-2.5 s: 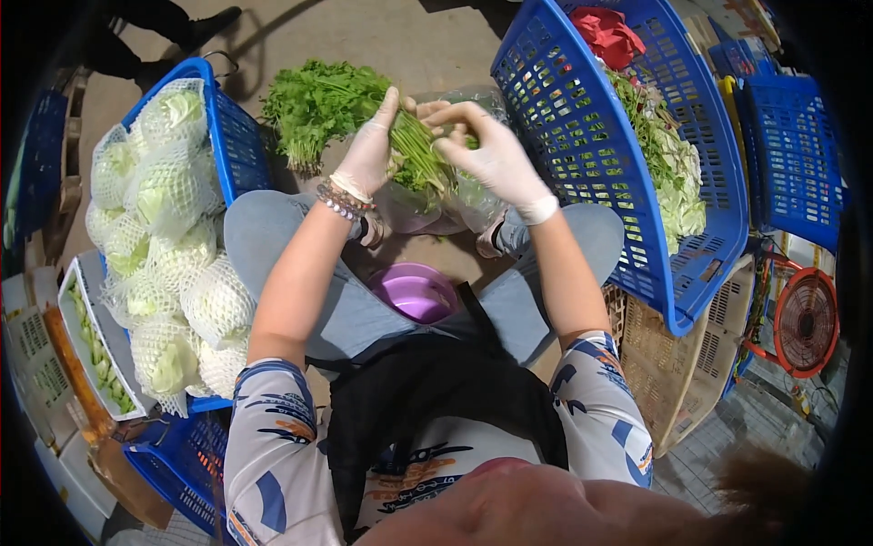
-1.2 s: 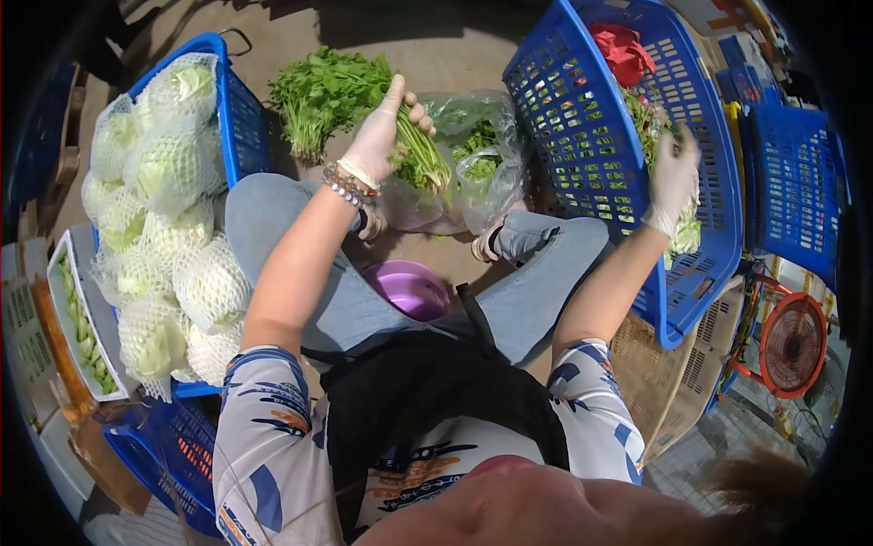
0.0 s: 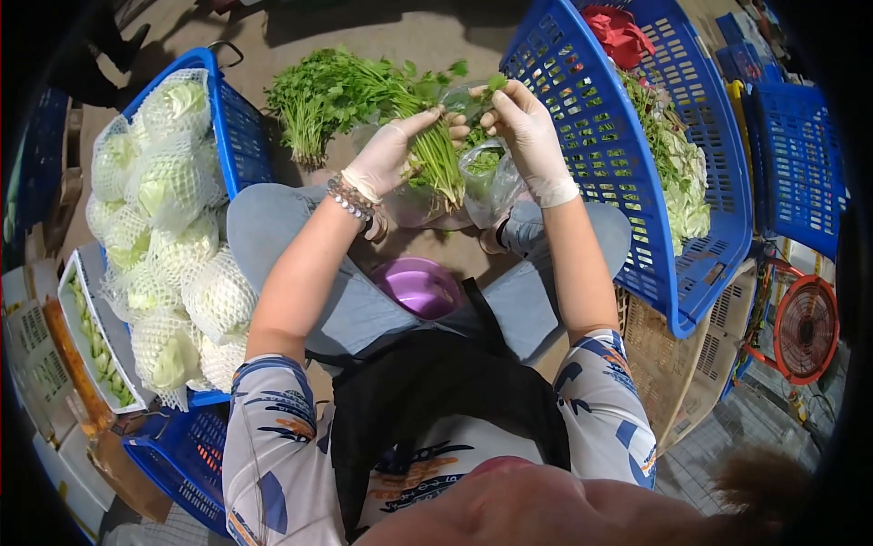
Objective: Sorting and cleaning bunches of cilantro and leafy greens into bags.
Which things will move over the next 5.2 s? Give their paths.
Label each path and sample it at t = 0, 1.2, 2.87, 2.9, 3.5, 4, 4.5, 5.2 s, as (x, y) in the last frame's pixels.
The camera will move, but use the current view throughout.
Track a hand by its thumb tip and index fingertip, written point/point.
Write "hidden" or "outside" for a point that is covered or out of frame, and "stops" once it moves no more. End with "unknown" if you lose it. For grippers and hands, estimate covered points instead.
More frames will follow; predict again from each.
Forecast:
bunch of cilantro: (413, 120) (406, 118) (400, 107) (396, 107) (398, 108) (385, 106) (380, 106) (364, 105)
left hand: (432, 112)/(457, 122) (426, 104)/(436, 99) (430, 104)/(435, 106) (429, 102)/(434, 104) (429, 104)/(433, 105) (415, 96)/(417, 95) (413, 95)/(415, 98) (396, 85)/(404, 91)
right hand: (493, 94)/(484, 93) (454, 134)/(451, 142) (466, 106)/(454, 100) (468, 102)/(455, 97) (477, 107)/(463, 104) (447, 129)/(445, 124) (442, 121)/(440, 125) (597, 84)/(591, 88)

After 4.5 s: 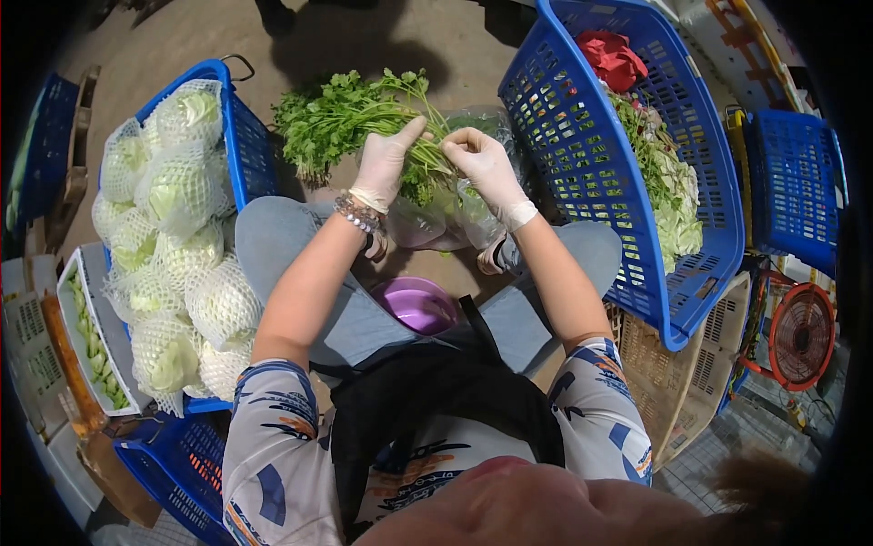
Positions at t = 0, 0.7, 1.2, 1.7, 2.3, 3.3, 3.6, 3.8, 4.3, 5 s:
bunch of cilantro: (389, 128) (373, 127) (380, 118) (399, 128) (405, 123) (412, 128) (394, 129) (394, 126) (398, 125) (406, 126)
left hand: (420, 120)/(422, 123) (404, 109)/(412, 115) (433, 131)/(431, 152) (439, 136)/(440, 139) (444, 138)/(450, 133) (431, 146)/(455, 127) (419, 120)/(431, 113) (415, 129)/(424, 109) (428, 124)/(445, 118) (415, 116)/(446, 120)
right hand: (446, 145)/(444, 149) (591, 111)/(585, 115) (535, 125)/(532, 129) (558, 122)/(536, 105) (548, 109)/(534, 104) (454, 154)/(453, 154) (448, 165)/(451, 155) (426, 186)/(431, 168) (437, 158)/(440, 156) (448, 144)/(447, 145)

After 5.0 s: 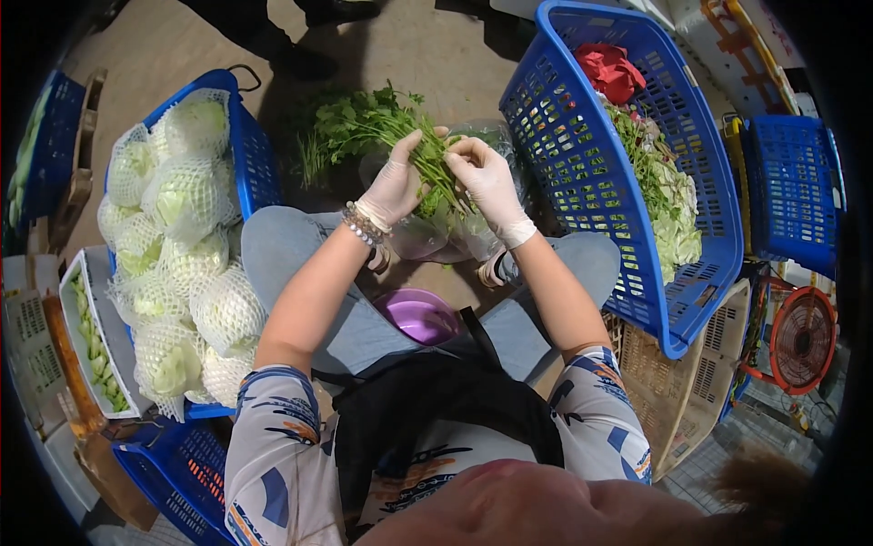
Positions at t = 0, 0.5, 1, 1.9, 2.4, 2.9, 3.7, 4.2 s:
bunch of cilantro: (406, 139) (406, 140) (403, 143) (392, 127) (400, 136) (506, 73) (493, 86) (430, 126)
left hand: (415, 129)/(446, 134) (425, 138)/(454, 147) (416, 130)/(433, 131) (396, 117)/(413, 119) (412, 129)/(431, 134) (452, 207)/(443, 197) (449, 208)/(441, 199) (441, 179)/(450, 174)
right hand: (447, 157)/(447, 158) (436, 167)/(444, 152) (475, 139)/(463, 146) (647, 140)/(665, 130) (428, 182)/(440, 154) (507, 101)/(488, 104) (493, 117)/(471, 123) (448, 151)/(434, 170)

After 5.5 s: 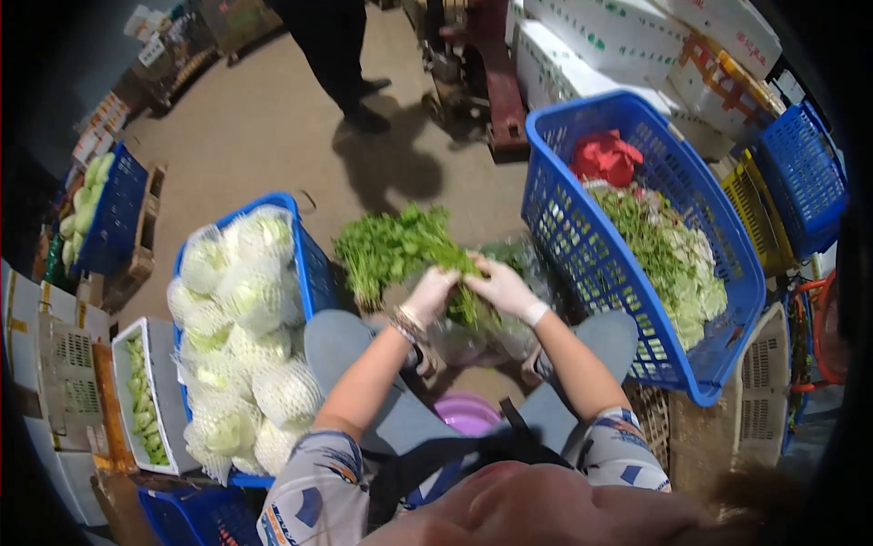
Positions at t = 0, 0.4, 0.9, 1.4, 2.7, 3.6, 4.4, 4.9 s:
bunch of cilantro: (439, 254) (448, 250) (449, 245) (449, 244) (467, 252) (480, 257) (459, 244) (465, 247)
left hand: (461, 266)/(473, 258) (459, 260)/(469, 255) (462, 261)/(475, 259) (451, 253)/(464, 249) (476, 273)/(482, 261) (482, 275)/(490, 273) (461, 258)/(465, 254) (472, 268)/(477, 262)
right hand: (468, 278)/(465, 264) (475, 265)/(468, 260) (483, 257)/(476, 261) (480, 259)/(473, 268) (530, 220)/(526, 221) (544, 211)/(545, 209) (512, 259)/(515, 255) (622, 198)/(627, 188)

